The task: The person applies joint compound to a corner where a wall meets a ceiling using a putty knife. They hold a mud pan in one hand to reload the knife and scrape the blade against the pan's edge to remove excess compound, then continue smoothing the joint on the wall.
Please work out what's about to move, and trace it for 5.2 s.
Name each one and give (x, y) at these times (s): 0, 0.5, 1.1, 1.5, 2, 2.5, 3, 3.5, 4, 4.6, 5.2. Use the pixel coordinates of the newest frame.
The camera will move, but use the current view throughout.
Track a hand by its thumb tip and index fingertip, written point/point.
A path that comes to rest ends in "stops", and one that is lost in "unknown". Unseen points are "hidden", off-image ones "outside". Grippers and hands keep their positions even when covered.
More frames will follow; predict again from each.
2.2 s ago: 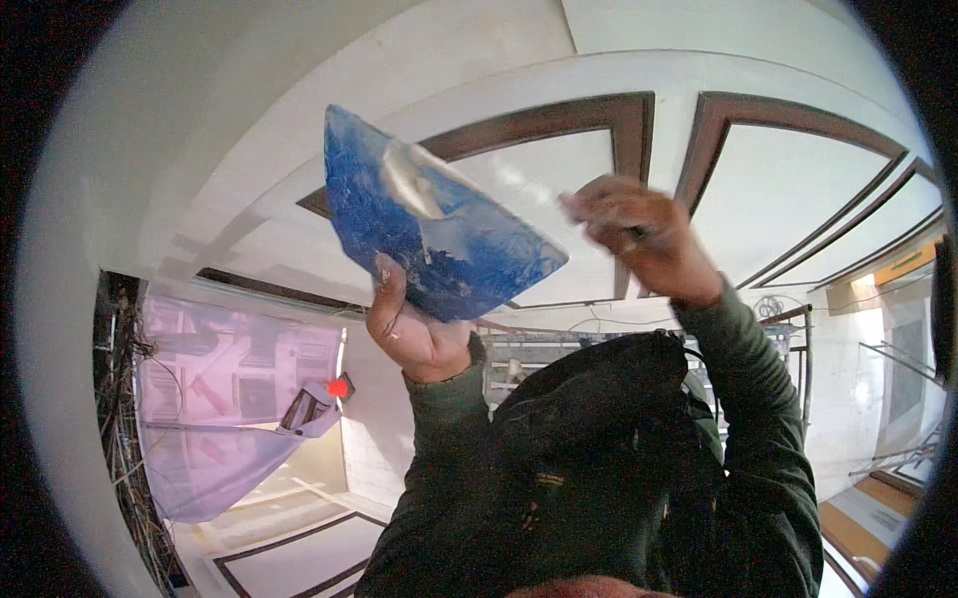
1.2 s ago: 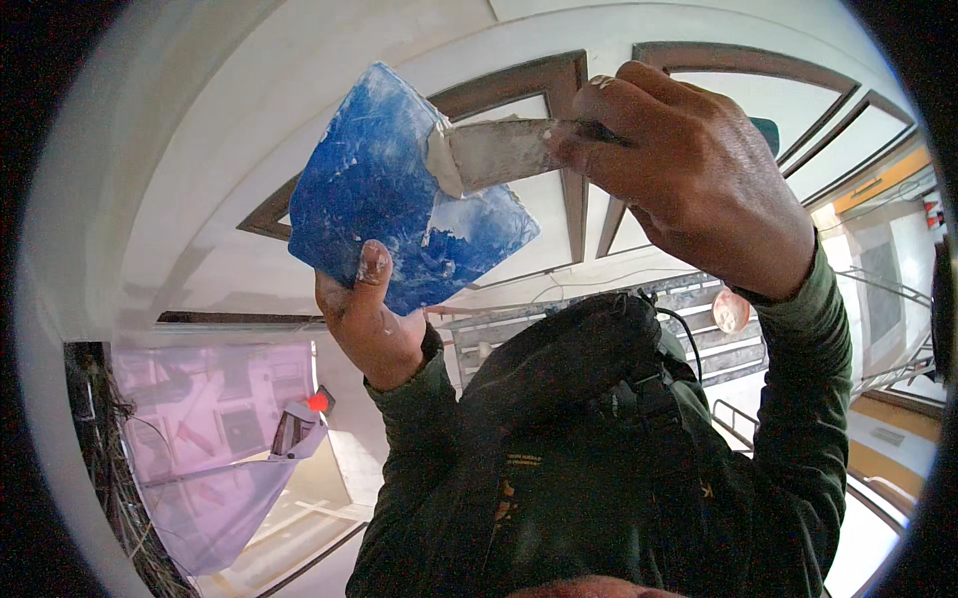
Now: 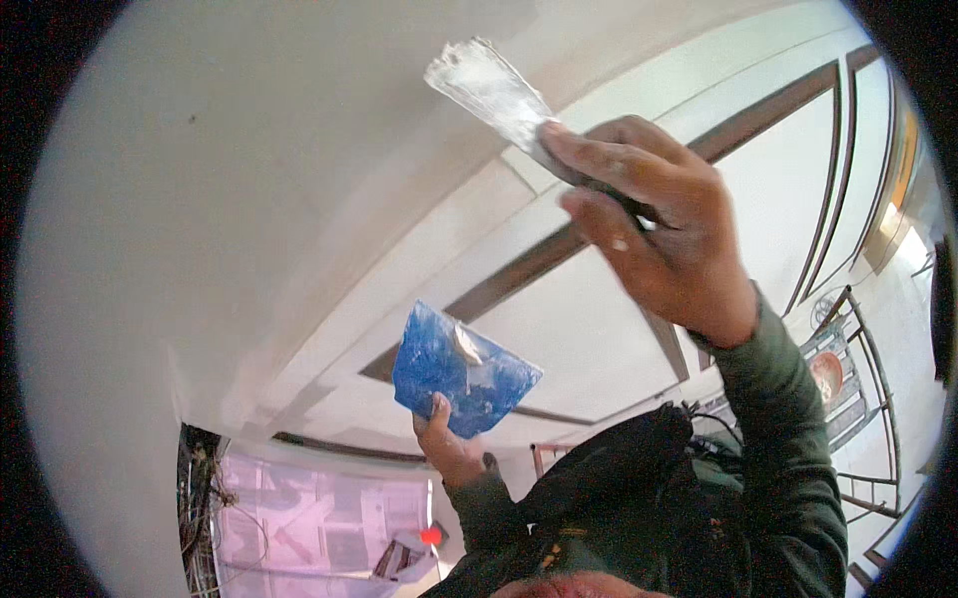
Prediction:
putty knife with teal handle: (557, 149) (434, 37) (401, 18) outside (415, 23) (401, 11) (397, 30) (500, 45) (475, 24) outside (305, 128)
left hand: (444, 399)/(426, 379) (446, 390)/(436, 368) (448, 389)/(437, 367) (449, 386)/(441, 365) (450, 389)/(440, 366) (451, 389)/(440, 366) (446, 389)/(444, 366) (445, 378)/(441, 356) (442, 377)/(438, 354) (439, 378)/(436, 356) (437, 382)/(437, 365)
right hand: (579, 204)/(546, 149) (440, 76)/(410, 29) (398, 43)/outside (395, 23)/(417, 22) (407, 41)/(383, 13) (413, 25)/(409, 6) (407, 53)/(401, 34) (481, 62)/(462, 27) outside outside (293, 117)/(335, 63)

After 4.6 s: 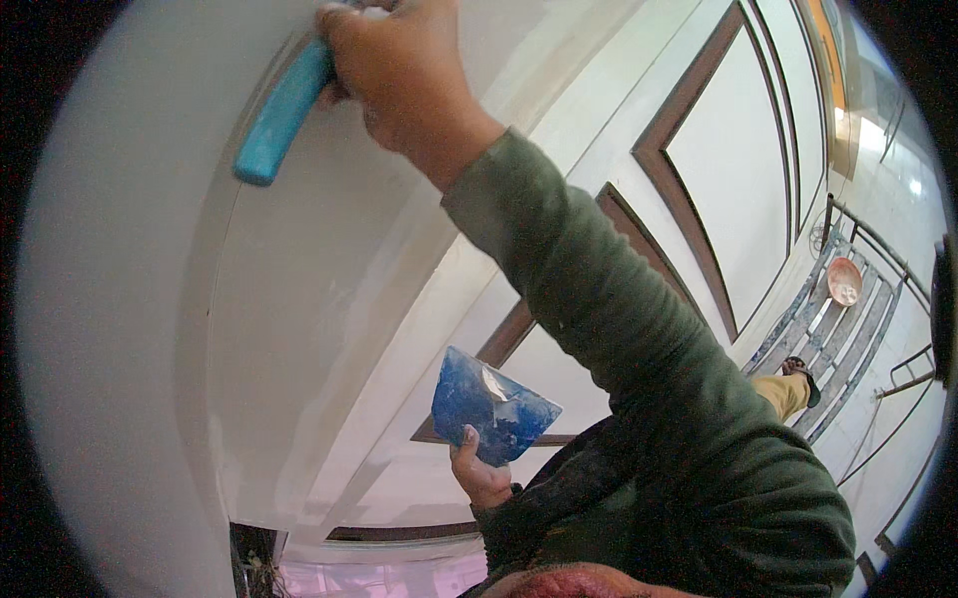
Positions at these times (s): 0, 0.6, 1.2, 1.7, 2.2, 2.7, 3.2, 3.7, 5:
putty knife with teal handle: (322, 52) (282, 199) (322, 52) (315, 42) (317, 47) (291, 89) (292, 61) (292, 75) (555, 291)
left hand: (470, 428)/(462, 410) (471, 434)/(466, 419) (460, 433)/(470, 420) (469, 434)/(464, 418) (467, 431)/(465, 416) (466, 432)/(463, 417) (467, 432)/(464, 417) (468, 434)/(465, 420) (463, 426)/(482, 410)
right hand: (320, 10)/(321, 24) (269, 190)/(295, 140) (334, 3)/(357, 3) (316, 2)/(330, 19) (315, 20)/(331, 34) (289, 53)/(300, 72) (285, 40)/(319, 34) (295, 26)/(318, 37) (558, 298)/(520, 234)

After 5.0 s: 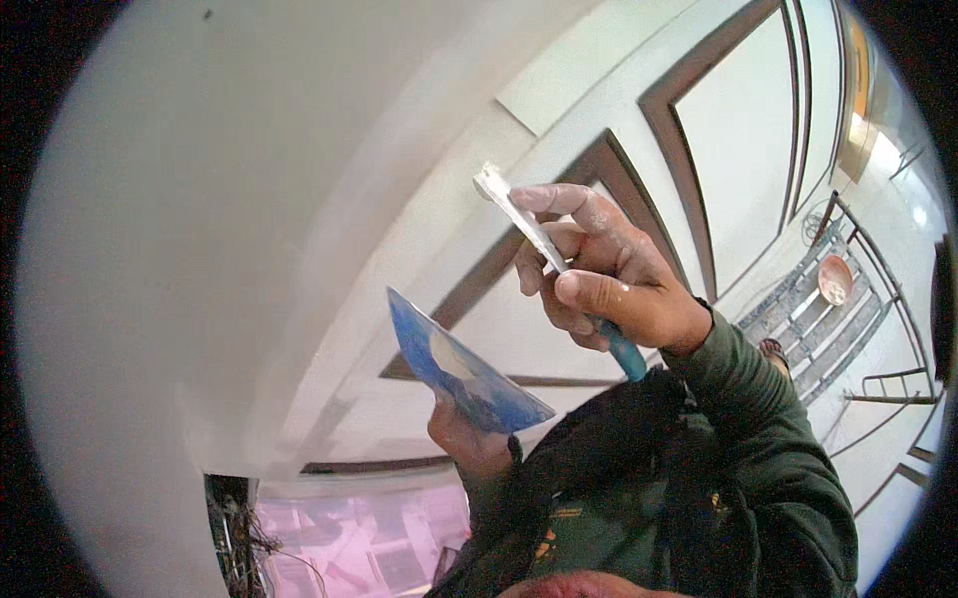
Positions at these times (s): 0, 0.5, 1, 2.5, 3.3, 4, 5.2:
blue plastic scraper plate: (461, 372) (492, 356) (455, 423) (451, 376) (486, 361) (515, 343) (489, 379)
putty knife with teal handle: (560, 269) (597, 233) (345, 132) (325, 35) (530, 346) (615, 273) (524, 143)
left hand: (437, 386)/(457, 367) (480, 364)/(494, 352) (452, 450)/(446, 419) (437, 403)/(439, 371) (490, 363)/(487, 340) (490, 374)/(489, 341) (479, 411)/(454, 397)
right hand: (564, 279)/(523, 191) (618, 176)/(538, 188) (310, 77)/(264, 93) (325, 76)/(314, 63) (553, 343)/(515, 331) (624, 260)/(619, 278) (596, 166)/(536, 133)

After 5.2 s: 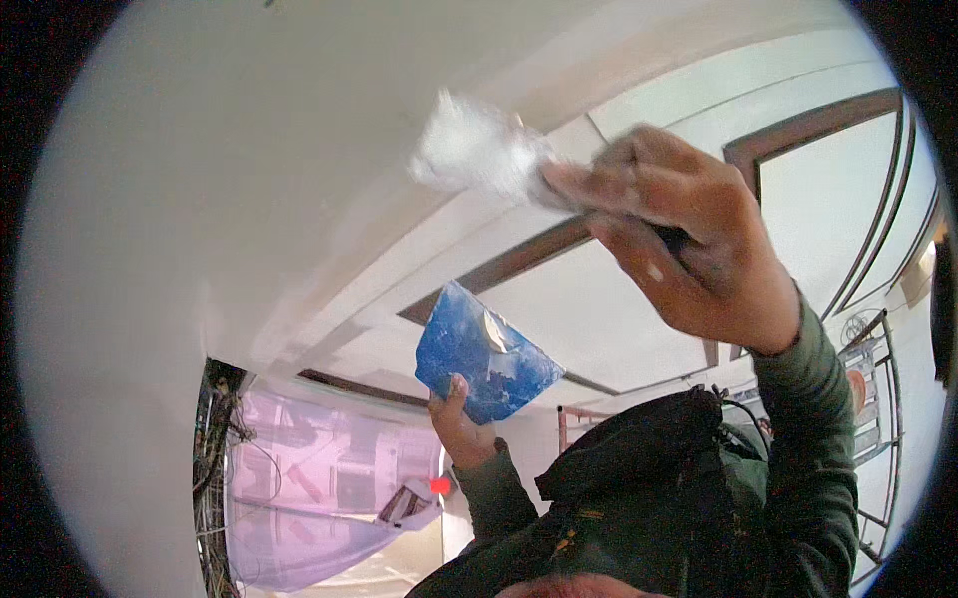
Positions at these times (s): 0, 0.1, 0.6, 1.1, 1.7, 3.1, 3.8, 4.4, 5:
blue plastic scraper plate: (482, 356) (484, 353) (481, 345) (482, 341) (483, 337) (479, 339) (453, 304) (452, 311) (387, 352)
putty knife with teal handle: (554, 185) (539, 114) (427, 19) (401, 21) (407, 34) (393, 59) (610, 284) (581, 284) (440, 82)
left hand: (462, 380)/(446, 360) (466, 376)/(451, 355) (466, 373)/(453, 348) (461, 367)/(457, 346) (460, 357)/(454, 332) (454, 364)/(454, 336) (430, 343)/(404, 308) (441, 350)/(395, 326) (372, 387)/(354, 365)
right hand: (615, 226)/(565, 182) (569, 150)/(517, 85) (439, 50)/(408, 13) (424, 43)/(405, 12) (420, 71)/(391, 26) (417, 95)/(370, 45) (635, 298)/(595, 277) (602, 303)/(567, 281) (461, 117)/(410, 66)

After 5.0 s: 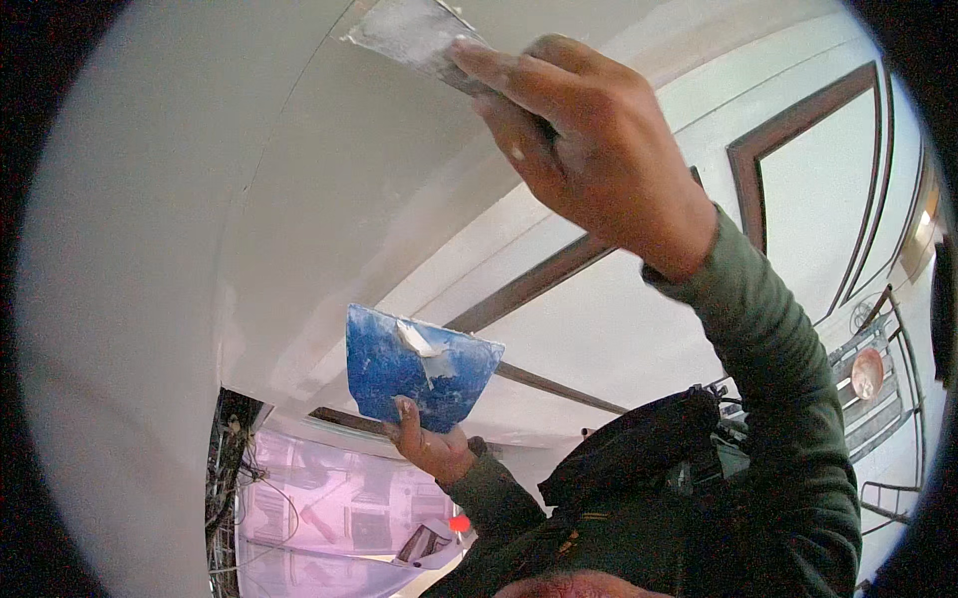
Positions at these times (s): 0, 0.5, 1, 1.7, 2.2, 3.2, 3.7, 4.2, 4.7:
blue plastic scraper plate: (419, 366) (412, 369) (412, 364) (410, 363) (410, 363) (405, 353) (454, 308) (450, 301) (493, 296)
putty knife with teal handle: (494, 82) (450, 54) (435, 46) (417, 68) (417, 105) (465, 211) (479, 322) (522, 315) (559, 295)
left hand: (407, 400)/(385, 383) (397, 395)/(377, 374) (396, 392)/(379, 367) (392, 392)/(376, 365) (392, 392)/(376, 365) (372, 372)/(390, 337) (440, 319)/(470, 295) (438, 320)/(468, 295) (475, 313)/(490, 286)
right hand: (510, 112)/(471, 68) (449, 69)/(448, 37) (442, 73)/(446, 54) (419, 86)/(424, 69) (437, 135)/(435, 125) (464, 220)/(461, 195) (511, 340)/(476, 305) (550, 307)/(508, 300) (581, 268)/(541, 264)

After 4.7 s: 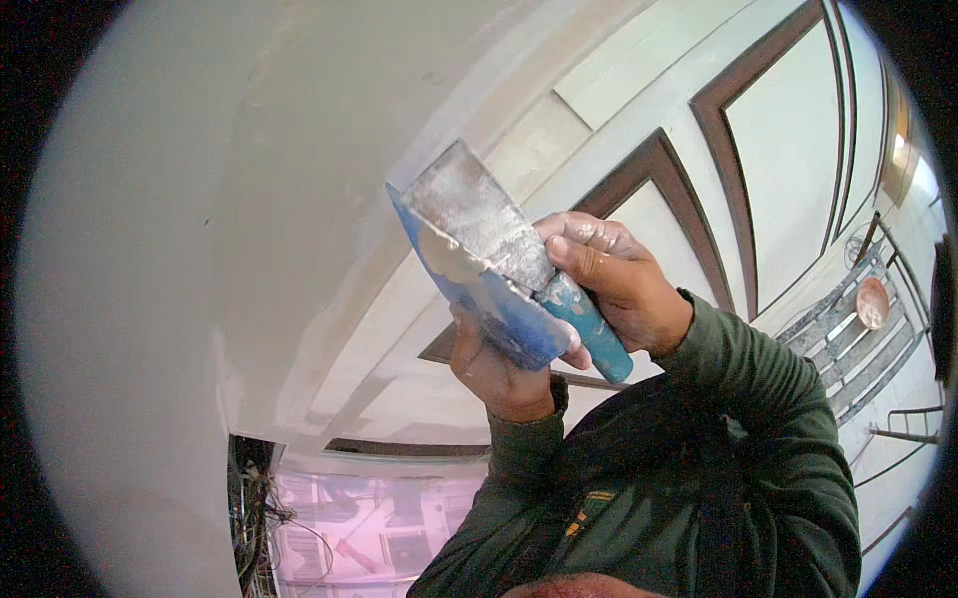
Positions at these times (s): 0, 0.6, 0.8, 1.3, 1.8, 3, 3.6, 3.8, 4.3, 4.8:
blue plastic scraper plate: (476, 292) (447, 306) (477, 291) (489, 296) (415, 359) (364, 413) (364, 407) (365, 400) (359, 411) (359, 421)
putty knife with teal handle: (536, 272) (535, 303) (583, 202) (597, 247) (522, 24) (274, 164) (372, 46) (378, 21) (270, 244) (375, 73)
left hand: (461, 310)/(472, 282) (479, 312)/(470, 292) (461, 321)/(485, 293) (464, 329)/(482, 292) (407, 385)/(412, 364) (362, 431)/(361, 409) (364, 427)/(358, 407) (369, 423)/(363, 398) (362, 432)/(358, 409) (361, 438)/(352, 417)
right hand: (552, 241)/(513, 245) (589, 309)/(559, 306) (603, 187)/(582, 224) (622, 251)/(597, 260) (513, 31)/outside (259, 157)/(282, 119) (342, 0)/outside outside (254, 244)/(259, 202) (376, 19)/(355, 31)

